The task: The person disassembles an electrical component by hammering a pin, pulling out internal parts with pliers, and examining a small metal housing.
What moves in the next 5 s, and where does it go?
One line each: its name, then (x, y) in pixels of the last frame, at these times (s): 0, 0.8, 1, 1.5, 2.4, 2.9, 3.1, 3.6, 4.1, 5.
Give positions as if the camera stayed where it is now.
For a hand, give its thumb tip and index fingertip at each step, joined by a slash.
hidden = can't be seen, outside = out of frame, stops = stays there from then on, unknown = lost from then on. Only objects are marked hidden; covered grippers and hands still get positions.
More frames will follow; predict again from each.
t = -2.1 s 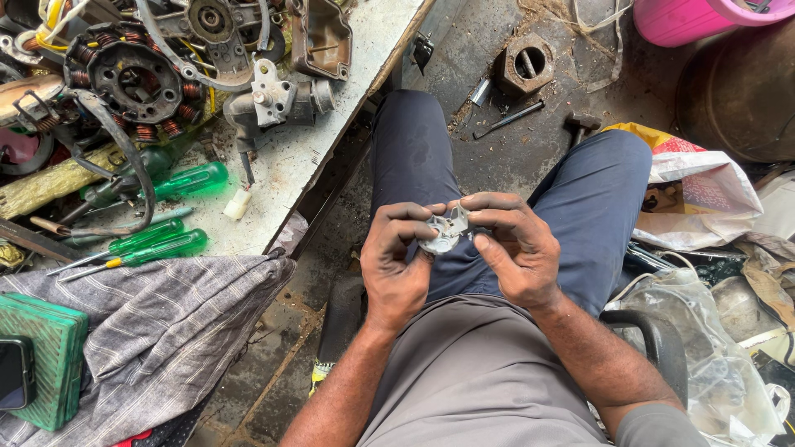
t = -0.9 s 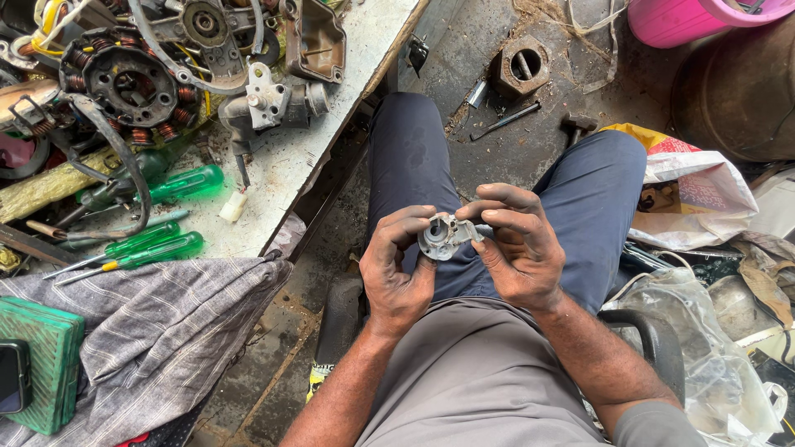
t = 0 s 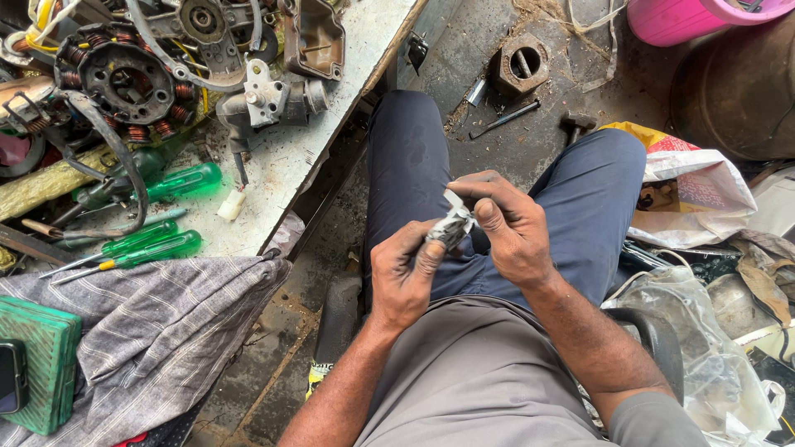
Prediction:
small silver metal housing: (452, 223) (430, 226) (444, 224) (443, 225) (455, 219) (459, 204) (463, 197) (499, 147) (565, 63) (511, 83)
left hand: (447, 245)/(451, 230) (402, 216)/(437, 224) (415, 224)/(441, 207) (418, 227)/(439, 208) (430, 224)/(454, 229) (430, 201)/(435, 175) (457, 210)/(452, 159) (510, 182)/(496, 107) (557, 84)/(580, 37) (495, 90)/(520, 73)
right hand: (479, 211)/(457, 190) (455, 233)/(447, 198) (465, 218)/(452, 191) (467, 220)/(457, 195) (500, 219)/(484, 211) (487, 223)/(493, 187) (470, 218)/(471, 193) (560, 176)/(569, 144) (782, 117)/(783, 106) (531, 172)/(537, 170)

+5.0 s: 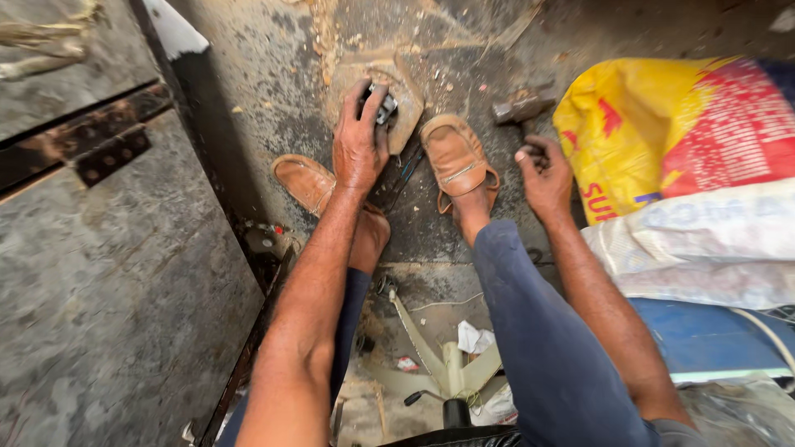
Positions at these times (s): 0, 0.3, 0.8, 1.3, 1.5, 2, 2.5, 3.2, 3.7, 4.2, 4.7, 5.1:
small silver metal housing: (383, 104) (384, 104) (391, 115) (393, 115) (402, 117) (392, 115) (395, 126) (405, 116) (415, 104) (425, 126) (424, 137) (421, 133)
left hand: (370, 132)/(381, 88) (392, 124)/(373, 80) (399, 126)/(395, 104) (395, 127)/(388, 101) (403, 136)/(395, 103) (394, 139)/(392, 109) (413, 137)/(390, 117) (407, 122)/(394, 121) (427, 124)/(410, 122) (422, 145)/(411, 143) (426, 159)/(408, 157) (432, 156)/(410, 152)
right hand: (519, 156)/(529, 140) (523, 152)/(533, 136) (520, 156)/(529, 140) (518, 159)/(527, 144) (520, 159)/(529, 144) (524, 159)/(536, 143) (524, 159)/(536, 144) (530, 160)/(542, 142) outside outside/(677, 440) (596, 371)/(623, 337) (598, 319)/(617, 290)

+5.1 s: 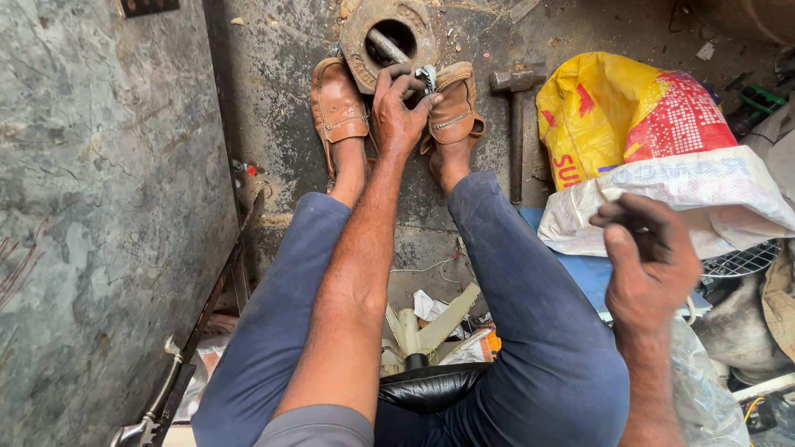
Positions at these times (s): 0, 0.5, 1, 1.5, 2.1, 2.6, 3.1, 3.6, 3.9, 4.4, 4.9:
steel chisel with blue paint: (405, 112) (405, 112) (413, 125) (398, 182) (368, 151) (356, 79) (362, 101) (368, 116) (368, 132) (361, 133) (371, 127)
left hand: (438, 100)/(419, 92) (400, 147)/(394, 129) (413, 154)/(401, 143) (420, 203)/(403, 208) (405, 177)/(399, 187) (388, 98)/(369, 78) (393, 98)/(381, 86) (400, 103)/(395, 102) (402, 109)/(396, 113) stops
right hand: (610, 227)/(627, 204) (521, 148)/(541, 123) (508, 151)/(525, 136) (422, 96)/(414, 69) (417, 89)/(413, 48) (416, 99)/(415, 57) (412, 104)/(408, 61) (413, 102)/(410, 61) stops

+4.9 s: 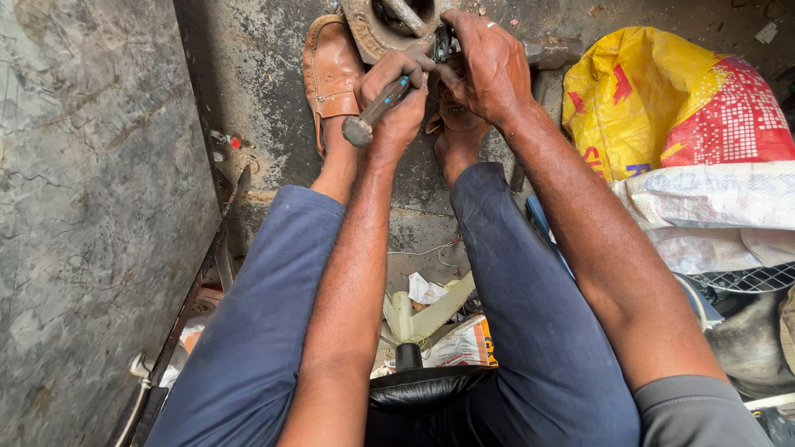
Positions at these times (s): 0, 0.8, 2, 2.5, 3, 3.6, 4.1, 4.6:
heavy steel hammer: (553, 57) (539, 96) (553, 172) (586, 172) (565, 184) (561, 213) (764, 321) outside
steel chisel with blue paint: (389, 98) (398, 89) (417, 62) (401, 46) (393, 43) (424, 2) (468, 47) (460, 56)
left hand: (423, 73)/(413, 81) (421, 73)/(418, 77) (421, 58)/(430, 49) (428, 15)/(421, 12) (433, 16)/(421, 58) (470, 9)/(452, 5) (499, 35)/(483, 53) (487, 52)/(464, 58)
right hand: (443, 69)/(447, 12) (519, 142)/(538, 133) (567, 218)/(583, 168) (581, 224)/(607, 179) (564, 229)/(585, 186) (562, 220)/(580, 173) (647, 261)/(703, 237) (767, 375)/outside

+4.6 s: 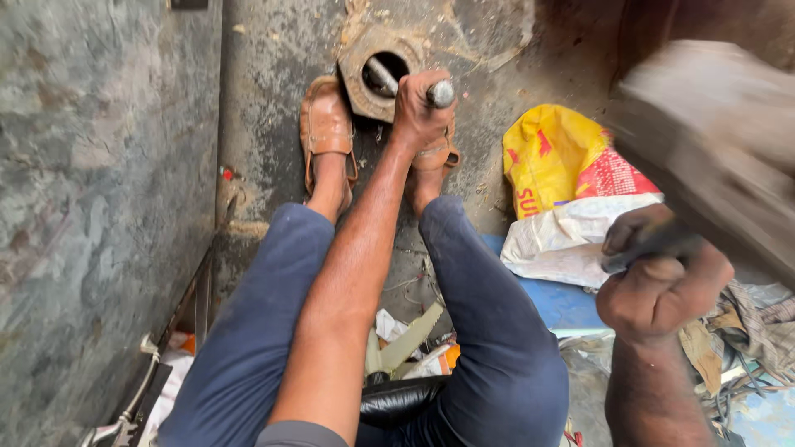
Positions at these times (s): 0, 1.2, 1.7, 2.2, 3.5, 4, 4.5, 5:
small silver metal housing: hidden hidden hidden outside (399, 22) (401, 19) (405, 15) (405, 12)
heavy steel hammer: (702, 186) (491, 125) (502, 58) stops
steel chisel with blue paint: (434, 96) (337, 89) (333, 76) (343, 68) (349, 62) (354, 55) (362, 47) (372, 51)
left hand: (452, 92)/(436, 97) (364, 73)/(354, 95) (357, 60)/(344, 83) (369, 50)/(358, 71) (374, 45)/(360, 66) (378, 33)/(366, 57) (381, 21)/(375, 54) (382, 24)/(390, 52)
right hand: (645, 258)/(679, 201) (472, 153)/(477, 166) unknown

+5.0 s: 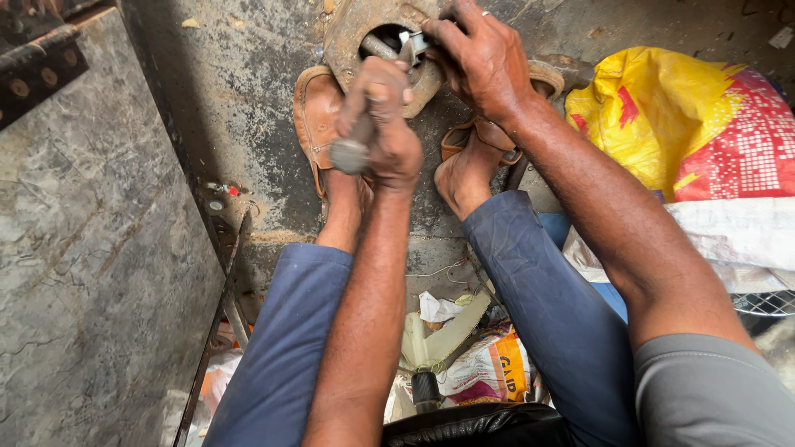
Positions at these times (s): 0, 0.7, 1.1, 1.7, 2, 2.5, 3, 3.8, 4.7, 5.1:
heavy steel hammer: (568, 72) (568, 72) (552, 97) (582, 118) (553, 384) outside (515, 349) (455, 329) outside (522, 284)
steel chisel with blue paint: (370, 114) (360, 107) (359, 109) (362, 90) (406, 75) (412, 87) (428, 88) (442, 110) (459, 97) (458, 114)
left hand: (377, 84)/(397, 102) (361, 74)/(386, 98) (360, 72)/(388, 95) (393, 40)/(390, 79) (429, 33)/(417, 69) (433, 47)/(424, 75) (444, 60)/(438, 70) (464, 86)/(451, 104) (478, 82)/(467, 96) (489, 106)/(466, 101)
right hand: (432, 54)/(430, 27) (520, 115)/(540, 97) (516, 142)/(544, 136) (562, 170)/(589, 144) (573, 299)/(589, 267) (617, 372)/(621, 322) (566, 287)/(572, 270) (528, 282)/(551, 263) (587, 355)/(589, 354) (557, 279)/(577, 286)

